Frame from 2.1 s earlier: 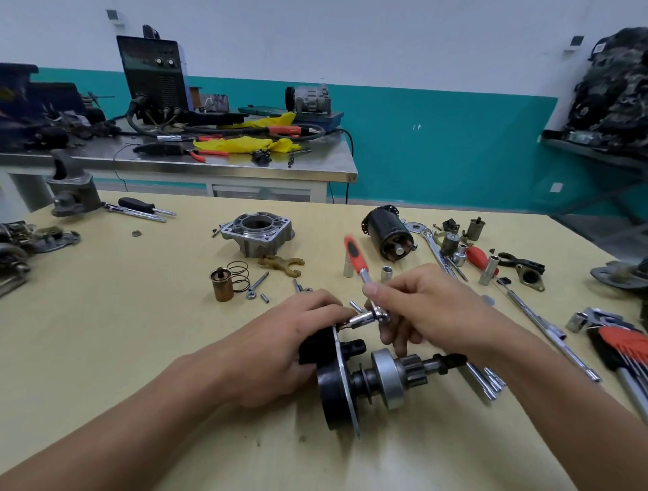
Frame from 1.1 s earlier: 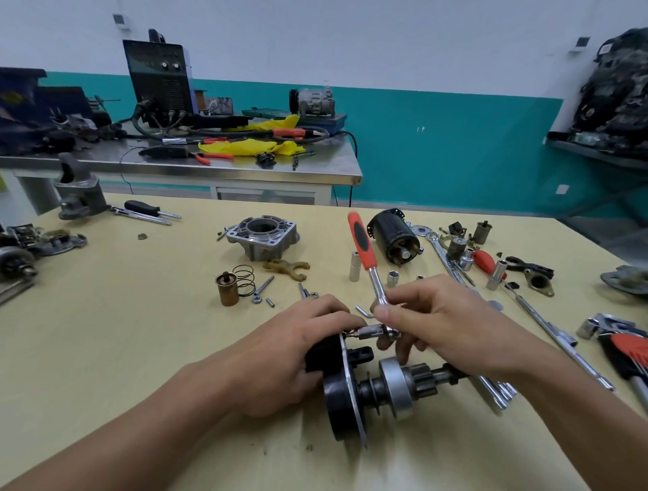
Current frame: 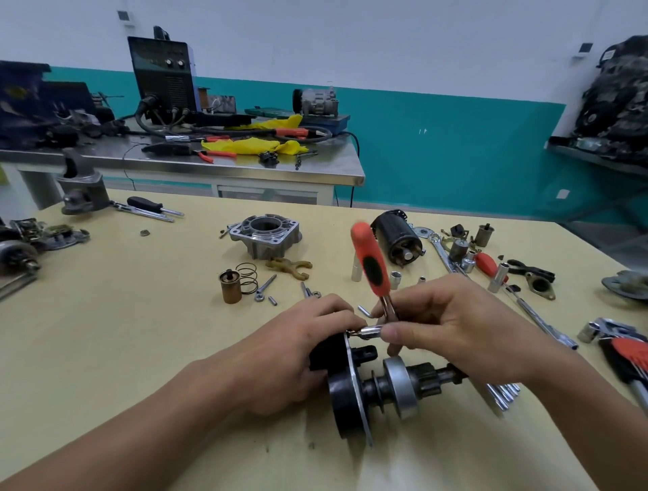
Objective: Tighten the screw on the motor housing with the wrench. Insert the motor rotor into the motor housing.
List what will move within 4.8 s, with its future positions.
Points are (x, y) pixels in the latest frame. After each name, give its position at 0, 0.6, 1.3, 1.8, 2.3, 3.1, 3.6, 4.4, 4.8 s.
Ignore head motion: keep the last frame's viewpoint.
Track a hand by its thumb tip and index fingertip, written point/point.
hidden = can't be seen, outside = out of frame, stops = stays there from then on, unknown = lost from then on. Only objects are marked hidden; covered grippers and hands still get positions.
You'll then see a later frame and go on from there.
red-handled ratchet wrench: (382, 289) (373, 268) (383, 267) (374, 266) (392, 278) (399, 264) (484, 279) (504, 318) (504, 318)
starter drive assembly with pinion and solenoid: (358, 388) (361, 386) (365, 384) (364, 379) (366, 381) (364, 378) (351, 374) (318, 298) (383, 311)
left hand: (342, 370)/(372, 331) (347, 368)/(375, 327) (351, 366)/(363, 317) (351, 365)/(362, 316) (350, 362)/(363, 317) (355, 362)/(364, 310) (348, 368)/(358, 317) (305, 302)/(301, 251) (357, 330)/(359, 251)
right hand: (378, 322)/(362, 321) (373, 295)/(372, 318) (380, 292)/(374, 317) (367, 270)/(377, 319) (383, 300)/(378, 318) (385, 276)/(389, 307) (483, 275)/(497, 311) (426, 243)/(364, 271) (425, 244)/(402, 268)

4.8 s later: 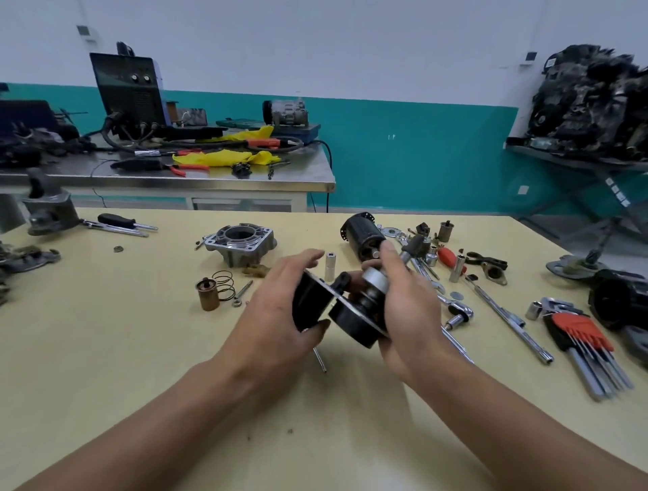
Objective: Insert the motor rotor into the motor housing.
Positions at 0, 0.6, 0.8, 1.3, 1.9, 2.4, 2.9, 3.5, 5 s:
starter drive assembly with pinion and solenoid: (349, 304) (410, 267) (404, 272) (334, 321) (304, 341) (300, 342) (300, 343) (300, 343) (308, 337)
black cylindrical motor housing: (362, 235) (362, 235) (362, 235) (362, 235) (362, 235) (362, 235) (366, 239) (390, 199) (381, 295)
thin metal rod: (320, 359) (389, 331) (415, 340) hidden hidden hidden (416, 338) (416, 338) hidden
left hand: (328, 324)/(324, 251) (387, 355)/(382, 326) (419, 355)/(409, 318) (224, 287)/(237, 291) (284, 343)/(281, 329) (283, 341)/(261, 357) (244, 287)/(251, 324) (249, 286)/(251, 320) (295, 309)/(274, 335)
right hand: (381, 240)/(364, 264) (454, 208)/(431, 234) (443, 211)/(423, 236) (359, 258)/(346, 281) (325, 275)/(314, 301) (328, 296)/(325, 311) (346, 227)/(373, 235) (367, 212)/(384, 183) (357, 330)/(370, 268)

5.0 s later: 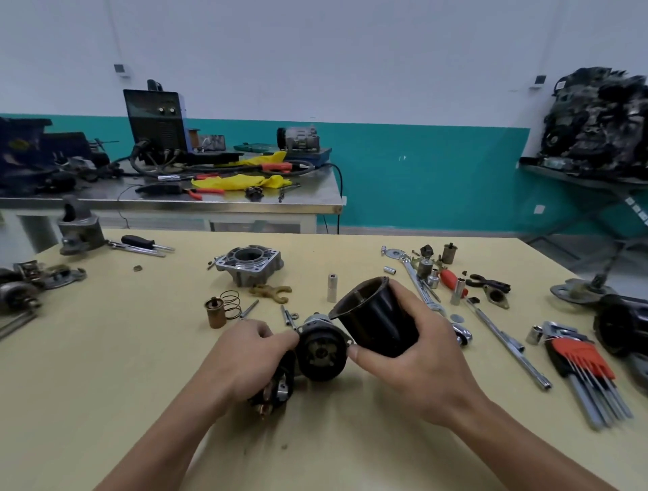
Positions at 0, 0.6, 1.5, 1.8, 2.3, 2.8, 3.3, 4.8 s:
starter drive assembly with pinion and solenoid: (306, 356) (316, 343) (296, 319) (226, 286) (216, 281) (274, 314) (295, 333) (313, 351)
black cylindrical motor housing: (375, 317) (377, 322) (360, 335) (365, 333) (347, 349) (353, 338) (393, 324) (375, 339)
left hand: (294, 328)/(273, 353) (317, 319)/(287, 342) (269, 281)/(282, 306) (213, 254)/(235, 259) (198, 254)/(220, 252) (275, 291)/(273, 274) (301, 319)/(288, 287) (271, 251)/(242, 218)
right hand: (349, 351)/(362, 292) (351, 348)/(366, 300) (341, 367)/(353, 301) (350, 368)/(359, 298) (325, 381)/(337, 314) (330, 363)/(354, 304) (365, 338)/(406, 289) (346, 373)/(362, 308)

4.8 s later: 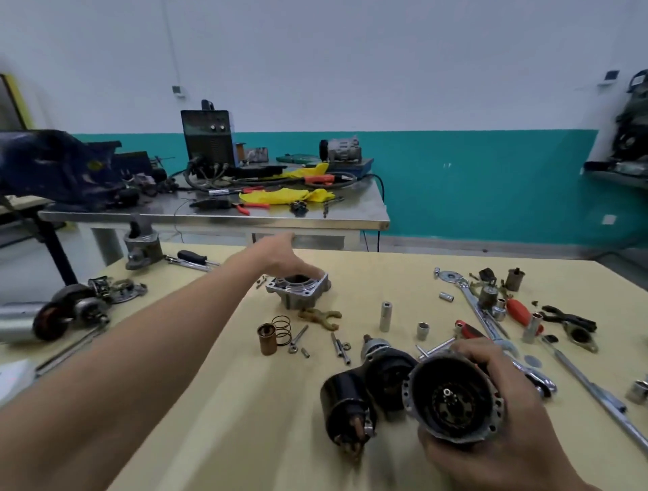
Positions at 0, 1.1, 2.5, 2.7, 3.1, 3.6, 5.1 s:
black cylindrical motor housing: (453, 398) hidden (445, 417) (467, 428) (466, 415) (465, 422) (423, 409)
square aluminium cylinder block: (298, 288) hidden hidden hidden hidden (246, 297) (246, 297)

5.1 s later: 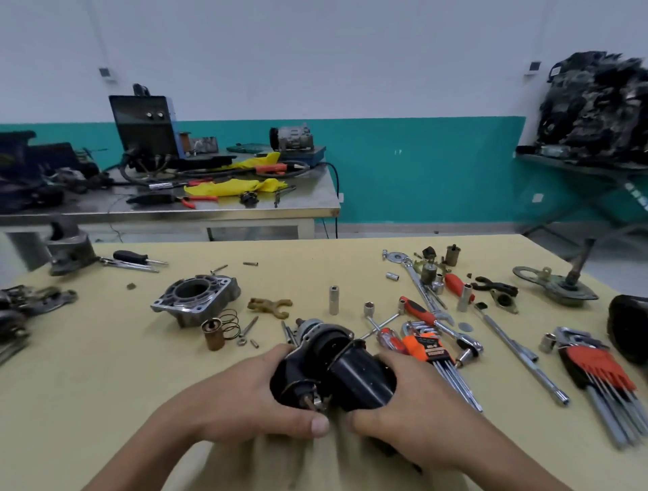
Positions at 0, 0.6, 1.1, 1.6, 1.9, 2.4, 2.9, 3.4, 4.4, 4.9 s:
starter drive assembly with pinion and solenoid: (309, 359) (307, 352) (309, 337) (316, 339) (305, 351) (313, 359) (313, 363) (319, 354) (351, 330) (321, 358)
black cylindrical motor housing: (361, 383) (368, 383) (367, 371) (367, 366) (364, 373) (359, 378) (360, 387) (365, 389) (381, 389) (370, 410)
left hand: (329, 426)/(321, 361) (313, 407)/(311, 357) (328, 413)/(312, 322) (326, 454)/(314, 312) (317, 364)/(304, 346) (344, 375)/(306, 358) (330, 365)/(304, 365) (322, 365)/(311, 367) (322, 340)/(310, 281) (322, 386)/(321, 326)
right hand: (345, 421)/(363, 383) (358, 428)/(348, 360) (356, 421)/(350, 344) (350, 409)/(353, 333) (351, 408)/(343, 336) (354, 402)/(361, 330) (346, 384)/(354, 341) (336, 395)/(340, 367) (406, 344)/(404, 321) (392, 345)/(353, 353)

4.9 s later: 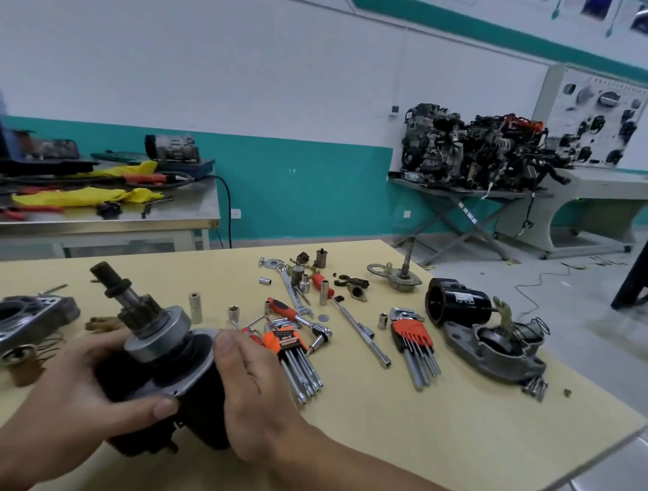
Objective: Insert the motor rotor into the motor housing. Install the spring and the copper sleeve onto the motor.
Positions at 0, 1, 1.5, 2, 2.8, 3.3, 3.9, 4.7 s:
starter drive assembly with pinion and solenoid: (162, 364) (177, 374) (177, 373) (184, 365) (172, 360) (176, 360) (172, 376) (165, 391)
black cylindrical motor housing: (208, 405) (216, 412) (212, 409) (216, 404) (200, 409) (196, 414) (202, 417) (205, 417)
left hand: (157, 393)/(166, 332) (186, 409)/(199, 357) (160, 391)/(186, 340) (46, 349)/(31, 316) (101, 383)/(145, 332) (171, 370)/(179, 350) (182, 366)/(184, 368) (16, 298)/(4, 289)
right hand: (215, 330)/(192, 350) (237, 317)/(189, 339) (213, 338)/(191, 368) (220, 333)/(189, 360) (217, 324)/(182, 364) (217, 338)/(178, 381) (209, 328)/(204, 379) (157, 270)/(162, 292)

